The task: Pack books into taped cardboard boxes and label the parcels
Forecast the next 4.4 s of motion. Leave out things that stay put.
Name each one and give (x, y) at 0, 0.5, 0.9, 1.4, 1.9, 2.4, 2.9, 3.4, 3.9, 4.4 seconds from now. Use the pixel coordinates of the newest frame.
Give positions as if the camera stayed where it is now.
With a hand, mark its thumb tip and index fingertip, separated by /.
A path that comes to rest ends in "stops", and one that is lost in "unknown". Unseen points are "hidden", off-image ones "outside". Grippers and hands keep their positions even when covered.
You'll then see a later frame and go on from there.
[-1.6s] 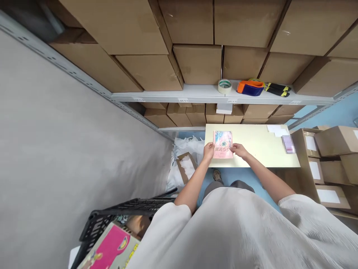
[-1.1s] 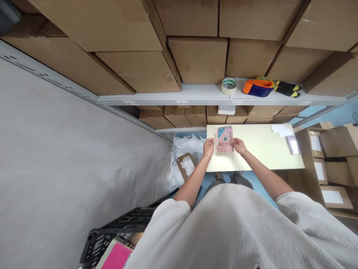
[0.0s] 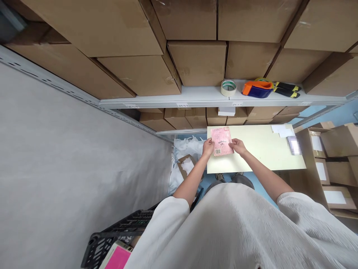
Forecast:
pink paperback book: (222, 140) (219, 137) (219, 142) (217, 140) (213, 136) (211, 133) (210, 133) (211, 134) (220, 137) (220, 137)
left hand: (172, 143)/(173, 141) (180, 140)/(179, 141) (172, 143)/(173, 143) (173, 151)/(173, 144) (175, 160)/(176, 151) (171, 157)/(172, 148) (171, 155)/(171, 147) (170, 153)/(172, 146) (176, 157)/(178, 150) (198, 152)/(199, 147)
right hand: (185, 145)/(187, 144) (179, 147)/(178, 144) (186, 148)/(184, 145) (183, 148)/(182, 149) (183, 154)/(180, 150) (180, 156)/(178, 149) (179, 155)/(177, 148) (180, 153)/(176, 147) (214, 153)/(210, 149) (242, 105)/(241, 98)

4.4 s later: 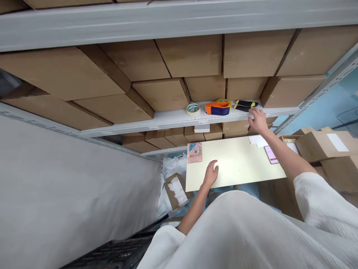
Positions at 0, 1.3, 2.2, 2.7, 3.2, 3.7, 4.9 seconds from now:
black and yellow utility knife: (243, 108) (260, 154) (264, 156) stops
orange and blue tape dispenser: (218, 108) (218, 108) (218, 108) (219, 100) (219, 101) (242, 137) (250, 149)
left hand: (174, 167)/(176, 162) (190, 171)/(192, 167) (190, 170)/(192, 165) (180, 171)/(182, 166) (176, 171)/(178, 166) (183, 171)/(185, 167) (185, 172)/(187, 167)
right hand: (206, 119)/(205, 113) (218, 159)/(218, 158) (212, 142)/(210, 142) (182, 114)/(180, 106) (181, 115)/(180, 112) (200, 148)/(201, 147) (206, 156)/(207, 157)

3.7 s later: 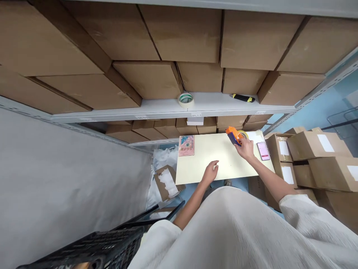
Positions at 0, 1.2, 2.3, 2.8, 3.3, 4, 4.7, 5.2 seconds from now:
orange and blue tape dispenser: (235, 136) (243, 148) (214, 145) stops
white foam wrapping sheet: hidden hidden hidden hidden hidden (138, 150) (136, 152) (128, 143)
left hand: (174, 166)/(177, 162) (177, 167)/(179, 163) (138, 197)/(138, 190) (124, 205)/(124, 197) (118, 197)/(116, 193) (123, 186)/(121, 183) (125, 185)/(123, 182) (118, 182)/(115, 179)
right hand: (193, 145)/(194, 143) (199, 153)/(200, 153) (157, 171)/(156, 172) (140, 178)/(139, 180) (125, 172)/(125, 173) (129, 172)/(128, 171) (122, 173)/(120, 173) (110, 166)/(110, 165)

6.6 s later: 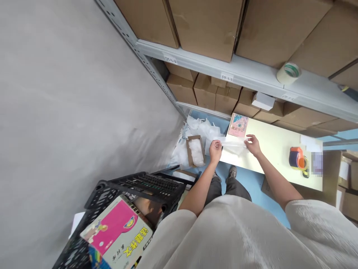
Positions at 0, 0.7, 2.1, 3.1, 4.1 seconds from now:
white foam wrapping sheet: (233, 145) (251, 154) (246, 142) stops
left hand: (177, 145)/(177, 144) (203, 149)/(201, 143) (209, 159)/(207, 148) (185, 156)/(179, 150) (155, 160)/(149, 155)
right hand: (201, 142)/(203, 138) (223, 146)/(224, 144) (208, 155)/(210, 146) (194, 156)/(191, 148) (166, 136)/(162, 134)

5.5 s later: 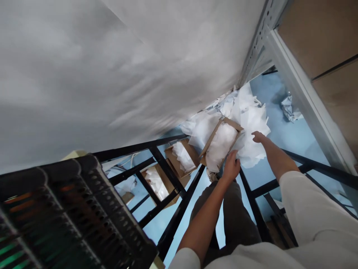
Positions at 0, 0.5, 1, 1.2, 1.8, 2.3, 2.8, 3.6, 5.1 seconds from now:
white foam wrapping sheet: (237, 145) (246, 144) (284, 151) (299, 164) outside outside outside outside outside
right hand: (210, 140)/(208, 136) (209, 137)/(208, 134) (210, 133)/(203, 129) (217, 143)/(201, 135) outside outside outside outside unknown

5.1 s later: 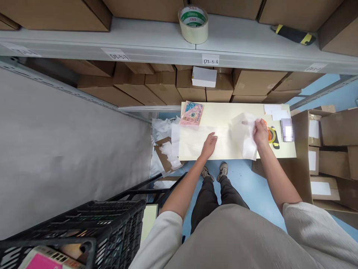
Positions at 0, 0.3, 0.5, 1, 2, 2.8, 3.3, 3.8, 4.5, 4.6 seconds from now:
pink paperback book: (192, 114) (192, 114) (192, 114) (192, 114) (192, 114) (192, 114) (192, 114) (203, 120) (220, 129) (223, 135)
white foam wrapping sheet: (244, 135) (244, 138) (242, 141) (229, 145) (214, 140) stops
left hand: (172, 138)/(173, 134) (182, 132)/(184, 131) (181, 135)/(177, 131) (170, 138)/(169, 134) (176, 151)/(173, 140) (161, 141)/(158, 132) (158, 140)/(155, 129) (159, 141)/(155, 130) (160, 137)/(154, 128) (163, 138)/(159, 129)
right hand: (215, 119)/(213, 126) (213, 121)/(213, 128) (210, 124)/(210, 129) (201, 132)/(200, 134) (176, 145)/(176, 136) (172, 135)/(172, 130) unknown

